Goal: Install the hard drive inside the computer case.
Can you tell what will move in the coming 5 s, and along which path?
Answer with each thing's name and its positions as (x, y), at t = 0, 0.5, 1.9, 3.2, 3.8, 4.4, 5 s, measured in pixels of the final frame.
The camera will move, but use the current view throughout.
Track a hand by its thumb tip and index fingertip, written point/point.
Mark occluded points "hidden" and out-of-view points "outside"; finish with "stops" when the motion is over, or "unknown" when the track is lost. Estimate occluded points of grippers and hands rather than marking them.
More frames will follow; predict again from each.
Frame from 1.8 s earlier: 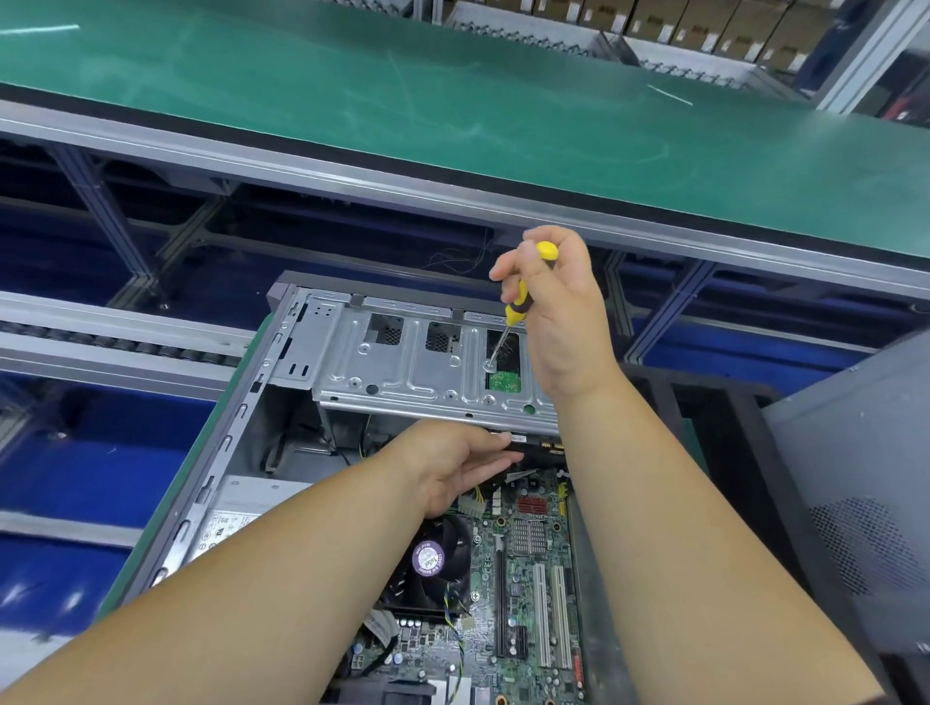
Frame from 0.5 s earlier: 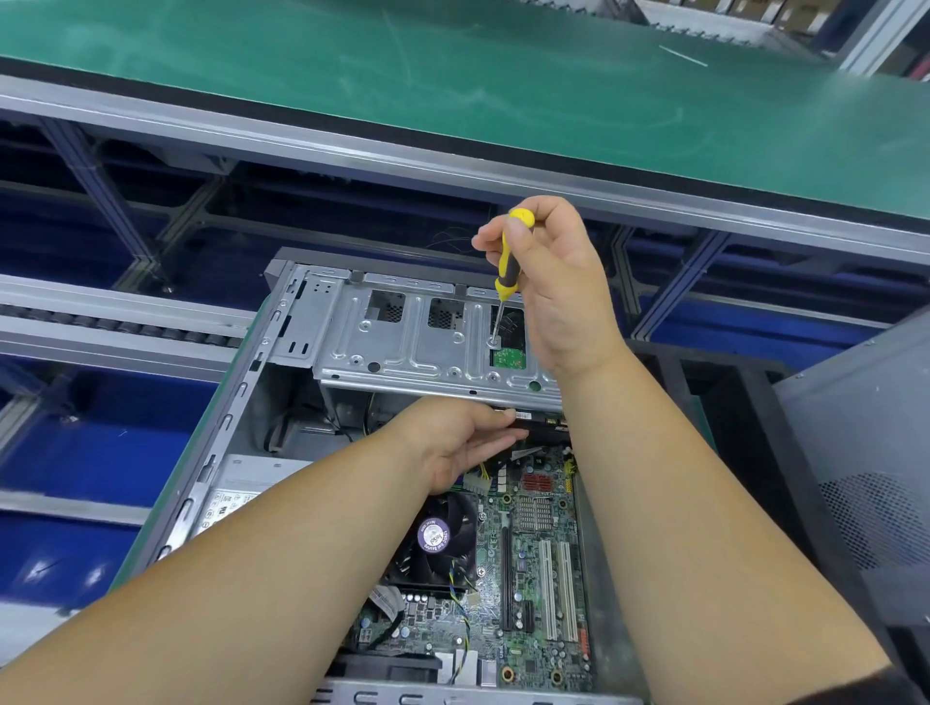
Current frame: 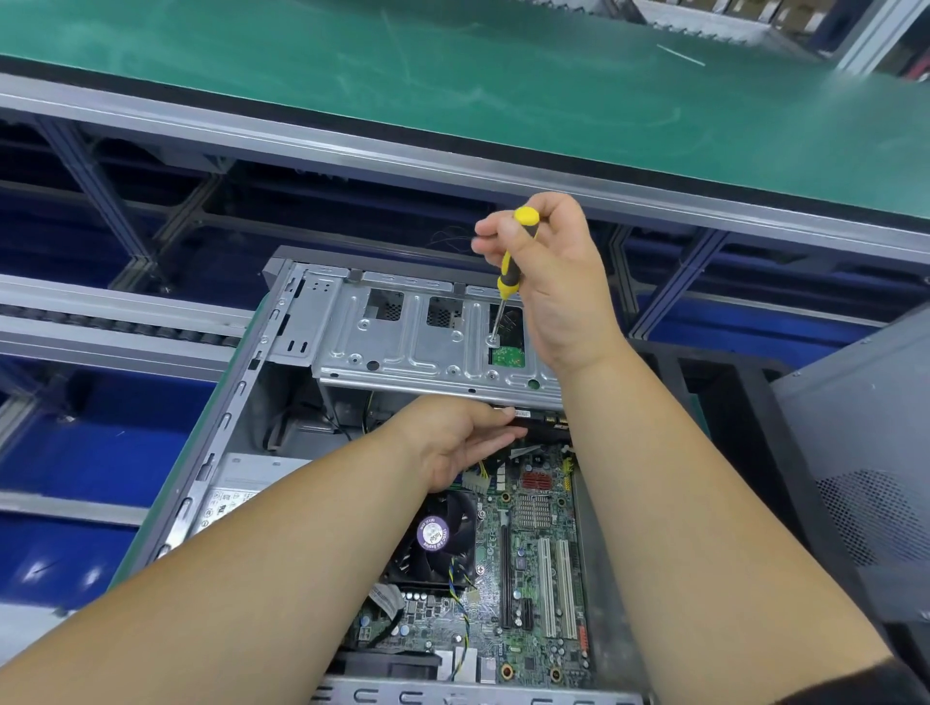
right hand: (500, 225)/(512, 219) (505, 225)/(511, 220) (499, 226)/(505, 224) (528, 208)/(505, 208) (535, 213)/(497, 215) (510, 221)/(501, 221) (509, 223)/(506, 222)

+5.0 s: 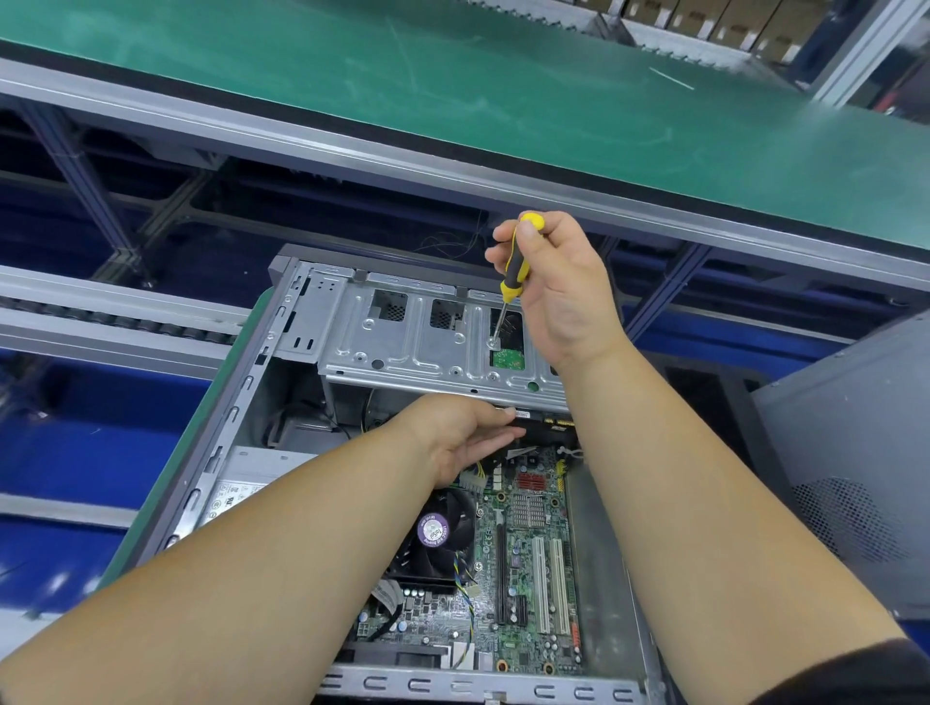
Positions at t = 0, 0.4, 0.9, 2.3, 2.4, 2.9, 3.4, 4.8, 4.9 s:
yellow and black screwdriver: (511, 282) (514, 281) (512, 283) (882, 563) (879, 597) outside outside outside outside
left hand: (516, 420)/(513, 417) (516, 420)/(512, 416) (516, 421)/(513, 418) (677, 518)/(683, 518) (722, 563)/(739, 571) outside (628, 674)/(656, 665) (773, 681)/(803, 690) (796, 685)/(821, 687)
right hand: (517, 230)/(514, 229) (537, 224)/(510, 222) (513, 225)/(528, 234) outside outside (865, 688)/(875, 698) outside outside outside

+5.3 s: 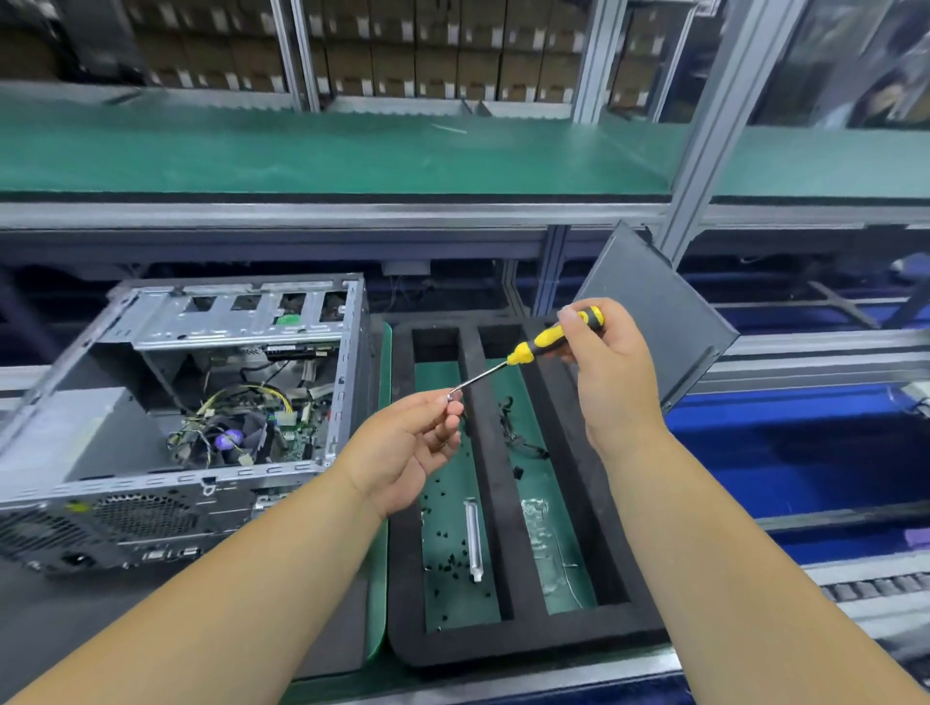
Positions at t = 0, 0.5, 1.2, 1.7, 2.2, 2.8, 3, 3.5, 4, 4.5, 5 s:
yellow and black screwdriver: (527, 350) (376, 292) (227, 238) (242, 238) (253, 263) (248, 268) stops
small silver screw: (452, 392) (266, 336) (139, 282) (158, 275) (182, 296) (182, 299) (181, 299) (182, 300) (181, 299) (192, 303) (174, 295)
left hand: (448, 401)/(460, 395) (320, 348)/(333, 349) (232, 315)/(242, 312) (246, 340)/(258, 345) (264, 342)/(273, 351) stops
right hand: (567, 312)/(560, 326) (408, 243)/(406, 253) (236, 226)/(231, 170) (247, 223)/(246, 173) (257, 253)/(252, 205) (253, 260)/(239, 212) (252, 261)/(239, 214) (245, 261)/(245, 220) (219, 254)/(237, 241) (233, 244)/(252, 233) (230, 230)/(246, 228)

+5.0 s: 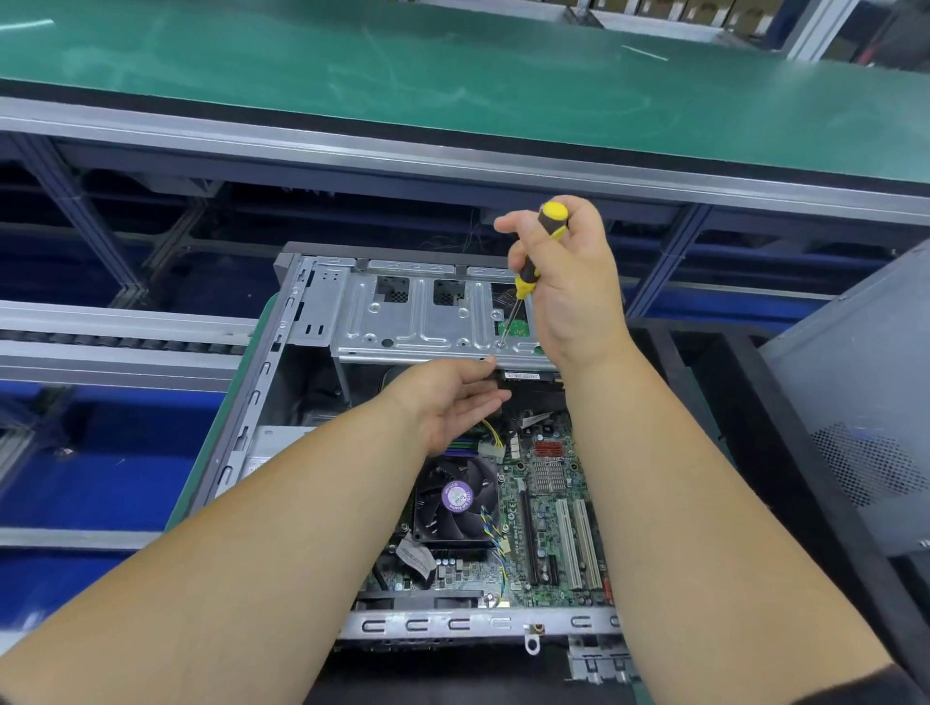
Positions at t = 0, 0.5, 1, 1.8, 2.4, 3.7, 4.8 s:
right hand: (523, 215)/(532, 211) (533, 209)/(521, 204) (544, 207)/(515, 201) (503, 227)/(524, 221) (552, 210)/(509, 205) (549, 213)/(509, 211) (522, 224)/(514, 215)

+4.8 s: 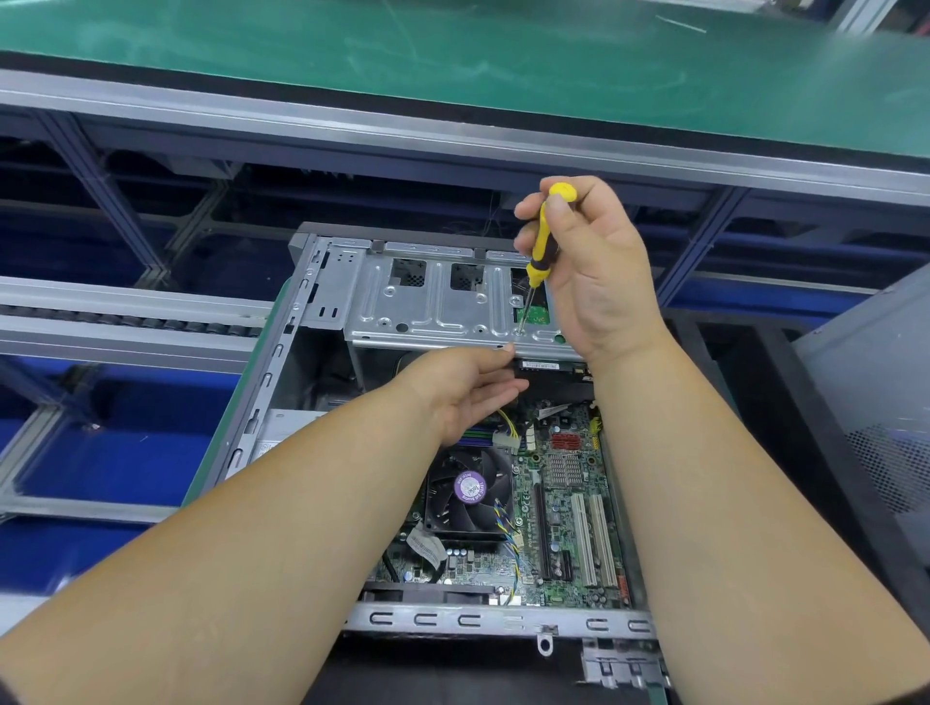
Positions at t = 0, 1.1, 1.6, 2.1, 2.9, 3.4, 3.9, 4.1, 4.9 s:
yellow and black screwdriver: (539, 265) (541, 260) (611, 217) (864, 408) (778, 692) outside (872, 612) outside outside
small silver screw: hidden hidden hidden hidden outside outside outside (925, 694) outside
left hand: (519, 352)/(515, 360) (521, 354)/(515, 362) (519, 368)/(510, 397) (658, 429)/(653, 440) (832, 579)/(820, 565) (819, 571)/(801, 560) (801, 558)/(807, 555) (823, 510)/(853, 508) (845, 451)/(865, 443)
right hand: (547, 204)/(537, 196) (536, 206)/(555, 204) (632, 176)/(659, 167) (903, 384)/outside (770, 662)/(777, 643) (747, 695)/(742, 666) (876, 584)/(891, 568) outside outside

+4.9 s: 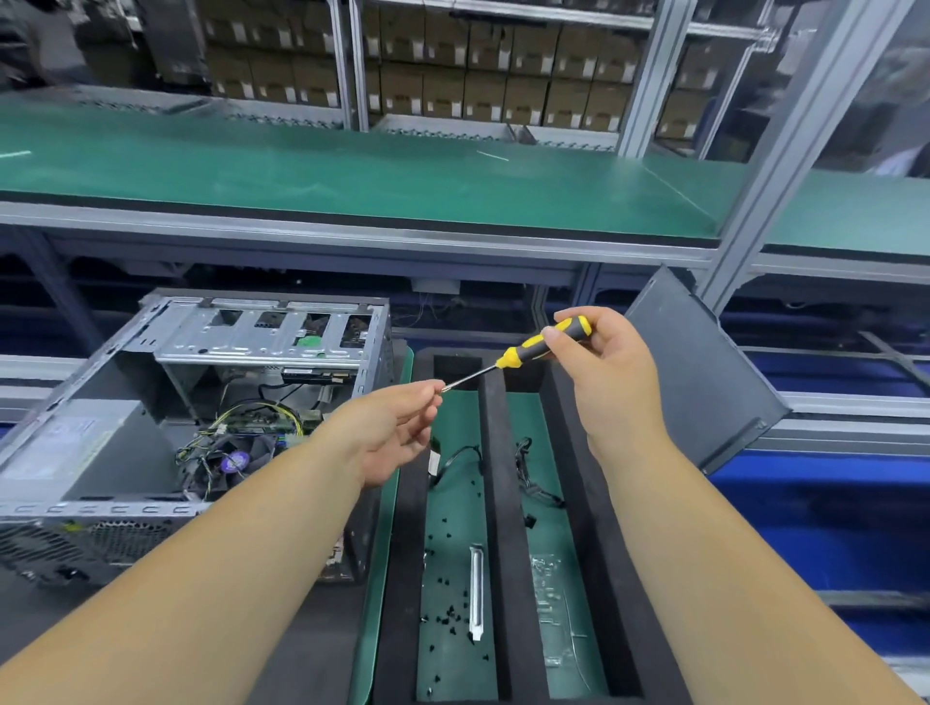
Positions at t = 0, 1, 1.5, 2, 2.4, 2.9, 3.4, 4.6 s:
yellow and black screwdriver: (517, 355) (345, 284) (355, 289) (358, 296) (340, 294) (352, 296) (344, 293) (342, 295)
small silver screw: (440, 391) (264, 323) (293, 322) (302, 328) (293, 327) stops
left hand: (435, 394)/(446, 388) (309, 337)/(311, 335) (332, 371)/(331, 391) (330, 359)/(320, 380) (331, 357)/(332, 376) stops
right hand: (551, 328)/(554, 319) (364, 264)/(362, 229) (361, 269)/(356, 241) (365, 277)/(359, 249) (342, 280)/(331, 258) (374, 245)/(336, 254) (356, 244)/(333, 254) (331, 254)/(341, 257)

